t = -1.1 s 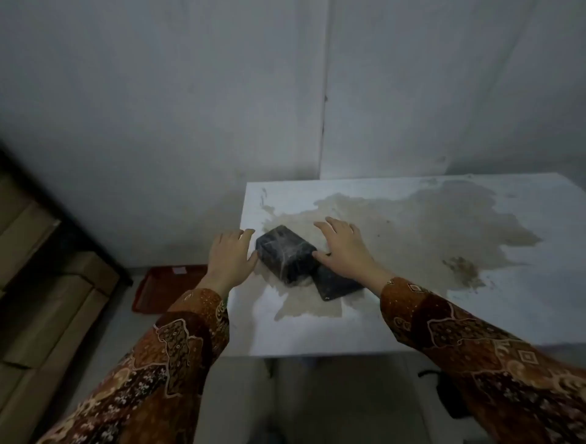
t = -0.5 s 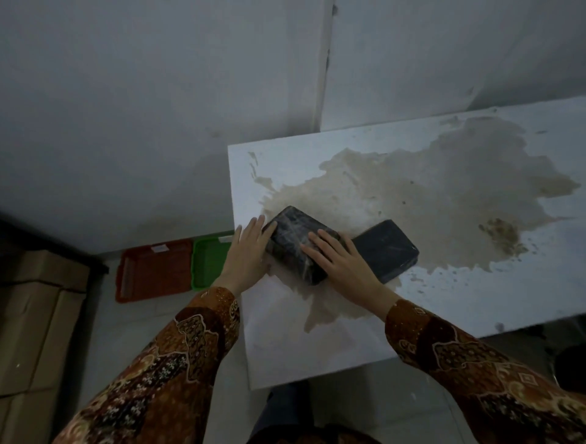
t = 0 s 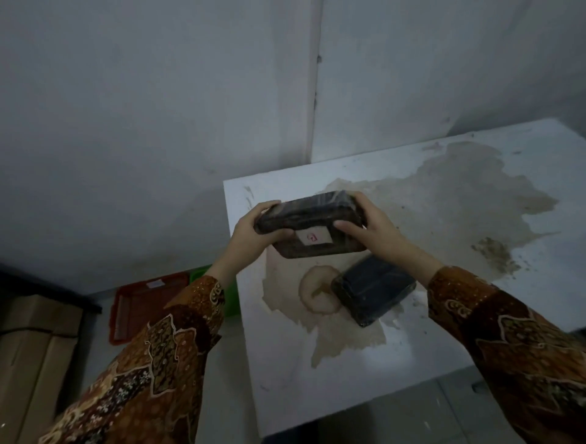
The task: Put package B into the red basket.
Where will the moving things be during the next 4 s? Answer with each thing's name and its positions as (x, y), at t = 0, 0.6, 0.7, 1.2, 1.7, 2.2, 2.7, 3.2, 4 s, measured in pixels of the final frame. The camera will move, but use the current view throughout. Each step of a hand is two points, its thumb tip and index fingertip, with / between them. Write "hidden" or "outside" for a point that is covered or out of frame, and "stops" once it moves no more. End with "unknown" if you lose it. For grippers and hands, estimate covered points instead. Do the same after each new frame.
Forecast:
black plastic-wrapped package labeled B: (311, 224) (330, 242) (335, 269) (394, 292) (388, 358) (168, 369) (64, 339) (133, 314) (153, 309)
left hand: (292, 231)/(282, 205) (306, 221)/(293, 209) (325, 241)/(313, 215) (366, 300)/(342, 274) (362, 359)/(343, 334) (127, 377)/(110, 372) (24, 352)/(26, 348) (117, 319)/(112, 315) (123, 325)/(126, 320)
right hand: (333, 223)/(333, 199) (361, 226)/(361, 198) (358, 243)/(356, 209) (415, 286)/(415, 262) (425, 342)/(411, 300) (197, 356)/(210, 333) (79, 330)/(100, 327) (149, 311)/(157, 304) (149, 319)/(151, 316)

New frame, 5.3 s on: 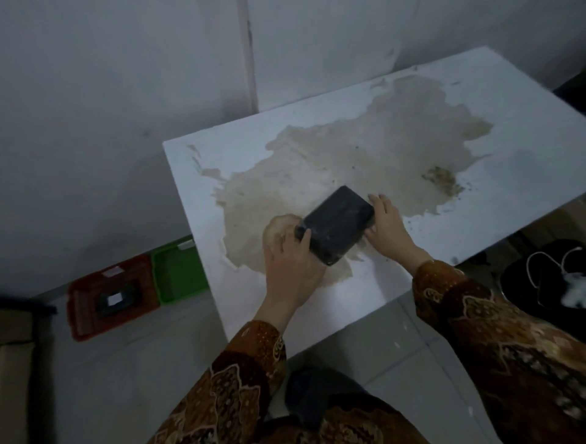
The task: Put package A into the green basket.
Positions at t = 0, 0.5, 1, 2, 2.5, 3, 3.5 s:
black plastic-wrapped package labeled A: (336, 224) (349, 205) (346, 189) (339, 186) (176, 244) (80, 274) (175, 272)
left hand: (321, 264)/(306, 232) (339, 229)/(319, 205) (291, 171)/(307, 178) (312, 206)/(299, 198) (155, 245)/(149, 242) (73, 295)/(70, 287) (169, 281)/(170, 280)
right hand: (364, 227)/(372, 199) (374, 219)/(370, 188) (358, 183)/(357, 176) (343, 181)/(347, 168) (228, 226)/(232, 206) (140, 271)/(153, 259) (197, 272)/(204, 266)

